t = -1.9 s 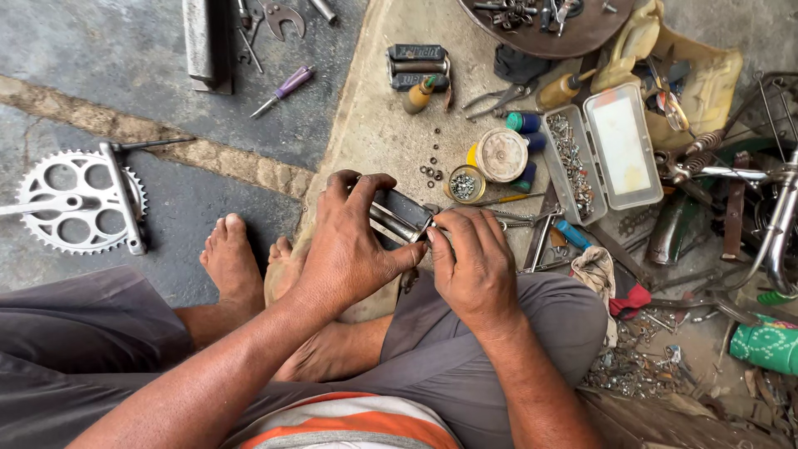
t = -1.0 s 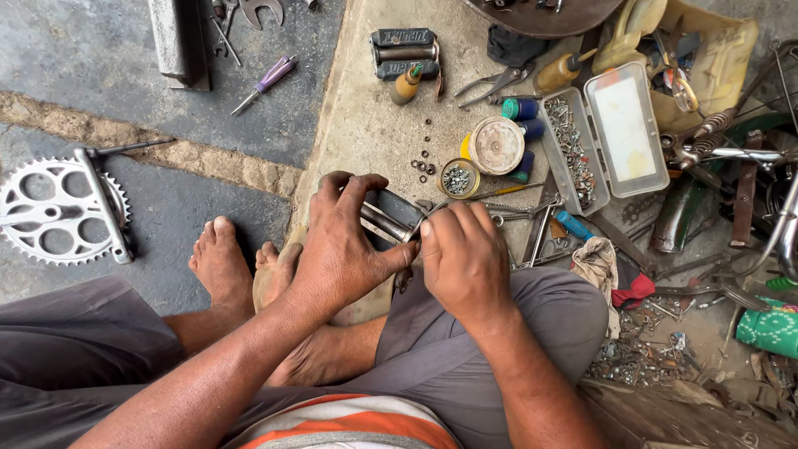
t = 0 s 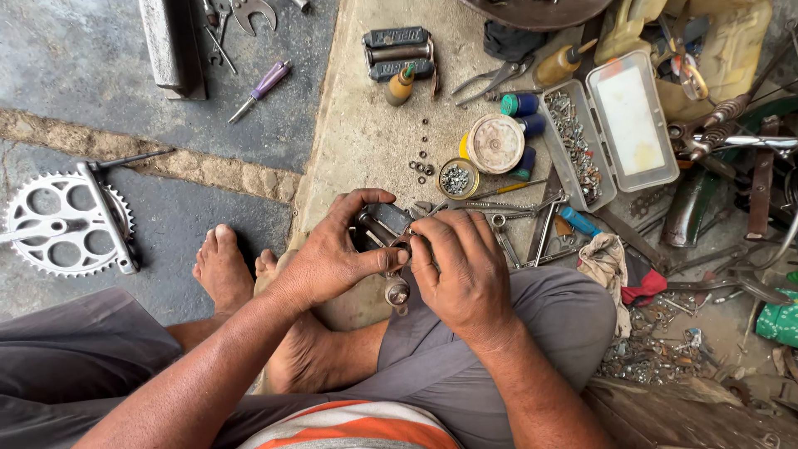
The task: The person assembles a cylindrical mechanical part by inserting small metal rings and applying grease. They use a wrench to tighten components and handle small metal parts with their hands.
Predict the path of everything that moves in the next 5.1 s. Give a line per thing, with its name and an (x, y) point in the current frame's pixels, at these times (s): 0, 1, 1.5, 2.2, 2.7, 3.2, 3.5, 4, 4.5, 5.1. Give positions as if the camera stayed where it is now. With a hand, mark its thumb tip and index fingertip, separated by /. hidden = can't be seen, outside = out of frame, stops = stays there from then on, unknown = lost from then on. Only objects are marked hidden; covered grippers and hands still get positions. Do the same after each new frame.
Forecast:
black bicycle pedal: (384, 229) (366, 236) (364, 257) (306, 304) (309, 299) (324, 289) (305, 264) (275, 234) (301, 260) (282, 235)
small silver wrench: hidden hidden hidden (320, 275) (318, 252) (340, 282) (331, 241) (343, 224) (294, 254) (346, 255)
left hand: (402, 262)/(389, 200) (391, 255)/(369, 204) (399, 288)/(393, 224) (338, 346)/(346, 272) (340, 344)/(339, 264) (346, 336)/(348, 263) (328, 288)/(332, 240) (315, 263)/(291, 204) (323, 301)/(313, 222) (313, 272)/(291, 207)
right hand: (416, 237)/(422, 220) (397, 227)/(406, 229) (476, 252)/(473, 252) (311, 263)/(283, 221) (307, 239)/(292, 199) (342, 293)/(338, 282) (324, 247)/(324, 228) (378, 238)/(361, 218) (327, 249)/(309, 247) (354, 260)/(365, 276)

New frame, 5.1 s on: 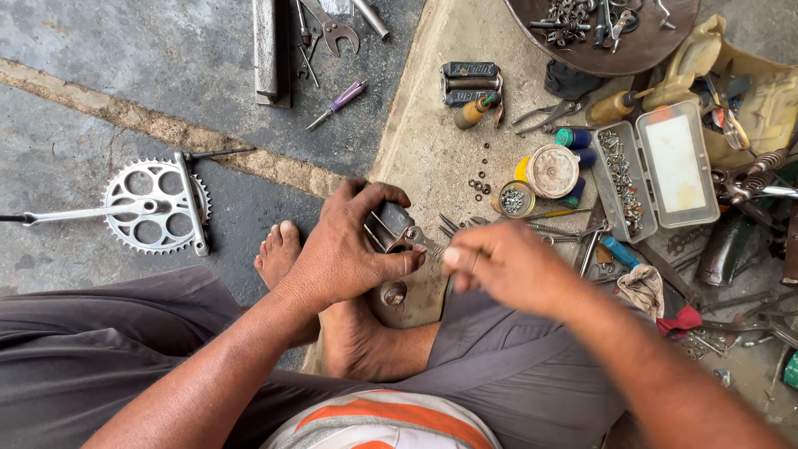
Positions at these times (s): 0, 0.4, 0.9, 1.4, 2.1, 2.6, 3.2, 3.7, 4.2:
black bicycle pedal: (389, 228) (394, 215) (415, 263) (412, 263) (386, 217) (394, 229) (396, 224) (406, 253) (404, 258)
small silver wrench: (439, 252) (421, 278) (460, 227) (451, 239) (412, 258) (447, 248) (447, 221) (452, 254) (443, 260)
left hand: (413, 263)/(398, 205) (416, 256)/(405, 186) (433, 306)/(434, 238) (432, 307)/(435, 245) (405, 247)/(392, 186) (424, 263)/(405, 199) (420, 257)/(408, 195) (418, 297)/(424, 238) (411, 302)/(418, 249)
right hand: (448, 257)/(452, 272) (419, 296)/(407, 308) (462, 221)/(469, 198) (452, 231)/(457, 223) (387, 310)/(397, 289) (466, 244)/(461, 227) (476, 248)/(466, 226) (470, 242)/(471, 231) (449, 252)/(459, 233)

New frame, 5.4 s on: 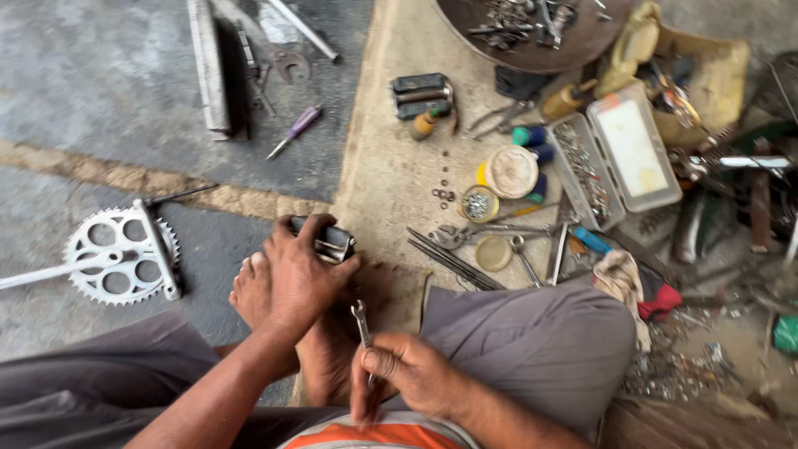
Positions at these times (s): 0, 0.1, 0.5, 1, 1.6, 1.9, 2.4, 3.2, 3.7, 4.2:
black bicycle pedal: (327, 242) (351, 245) (433, 235) (387, 253) stops
black bicycle pedal: (421, 96) (421, 96) (421, 96) (424, 94) (397, 162) (420, 237) (394, 281) (391, 282) (401, 296) (394, 320)
small silver wrench: (364, 334) (403, 298) (474, 221) (462, 213) (476, 201) (461, 263) (457, 271) (425, 323) (431, 309) (430, 333)
left hand: (356, 263)/(331, 222) (367, 269)/(346, 220) (418, 275)/(408, 213) (401, 116)/(414, 73) (377, 205)/(369, 140) (416, 282)/(409, 210) (401, 325)/(403, 246) (411, 327)/(391, 246) (417, 347)/(418, 268) (405, 368)/(403, 291)
right hand: (365, 352)/(357, 380) (403, 312)/(388, 302) (477, 228)/(468, 226) (472, 219)/(468, 212) (474, 200)/(475, 173) (433, 262)/(448, 218) (458, 295)/(445, 298) (424, 316)/(422, 323) (437, 313)/(438, 328) (437, 330)/(445, 329)

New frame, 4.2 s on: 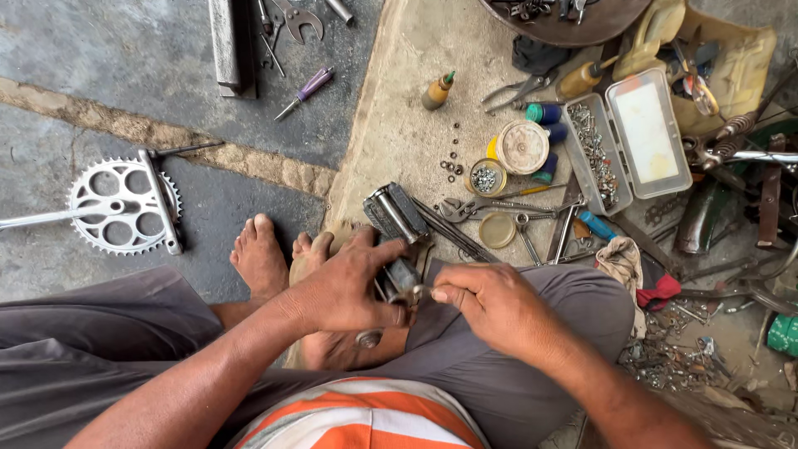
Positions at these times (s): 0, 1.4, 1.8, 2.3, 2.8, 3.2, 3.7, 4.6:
black bicycle pedal: (395, 281) (378, 227) (385, 254) (368, 229) (368, 230) (368, 226) (365, 222) (356, 194)
small silver wrench: (430, 293) (423, 275) (427, 266) (454, 231) (414, 244) (415, 252) (405, 235) (377, 200)
left hand: (403, 326)/(405, 254) (404, 270)/(389, 199) (398, 292)/(397, 225) (392, 261)/(372, 200) (396, 262)/(372, 198) (391, 262)/(370, 197) (389, 258)/(366, 201) (373, 233)/(347, 187)
right hand: (438, 290)/(445, 291) (422, 272)/(422, 281) (437, 274)/(437, 265) (446, 230)/(445, 223) (403, 248)/(412, 241) (403, 241)/(410, 237) (395, 238)/(404, 232) (387, 208)/(388, 195)

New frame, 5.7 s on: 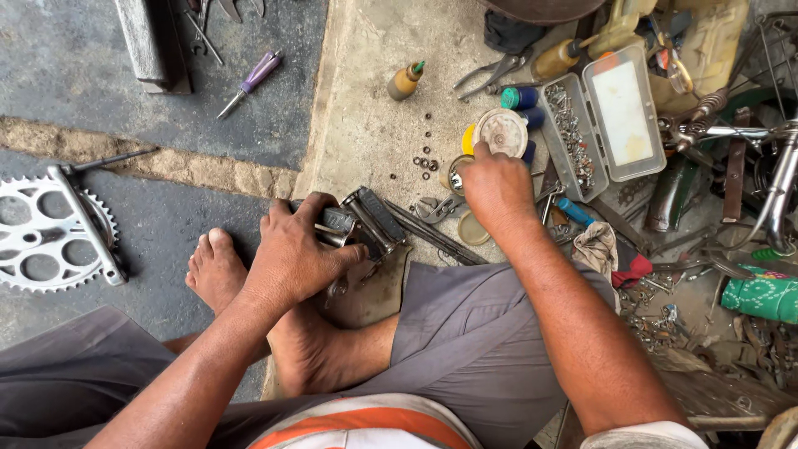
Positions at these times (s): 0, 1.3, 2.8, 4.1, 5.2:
black bicycle pedal: (329, 227) (336, 226) (336, 224) (357, 231) (357, 233)
small silver wrench: hidden hidden hidden (441, 227) (408, 261)
left hand: (358, 257)/(327, 199) (364, 260)/(334, 203) (365, 261)/(336, 202) (383, 272)/(354, 199) (383, 268)/(350, 200)
right hand: (471, 174)/(471, 175) (464, 186)/(465, 169) (462, 176)/(464, 165) (397, 245)/(396, 234) (394, 240)/(400, 240)

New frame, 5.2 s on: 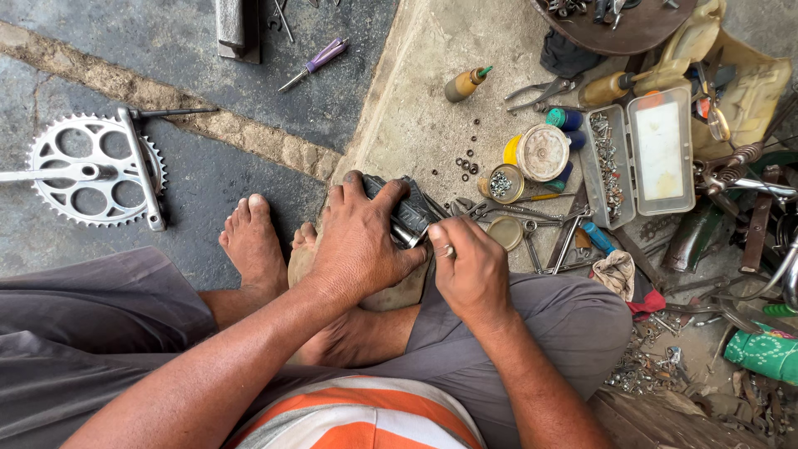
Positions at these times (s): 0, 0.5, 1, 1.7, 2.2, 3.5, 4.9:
black bicycle pedal: (404, 216) (402, 215) (400, 222) (400, 227) (407, 241) (411, 237) (405, 224)
small silver wrench: (448, 251) (465, 242) (440, 244) (478, 214) (451, 218) (455, 244) hidden
left hand: (423, 253)/(402, 184) (421, 254)/(400, 186) (422, 256)/(402, 191) (418, 262)/(400, 198) (424, 287)/(415, 219) (431, 283)/(429, 215) (427, 261)/(414, 184)
right hand: (437, 228)/(442, 230) (442, 223)/(446, 228) (429, 232)/(439, 239) (469, 220)/(484, 200) (466, 197)/(470, 186) (469, 248)/(462, 233) (496, 175)/(491, 184)

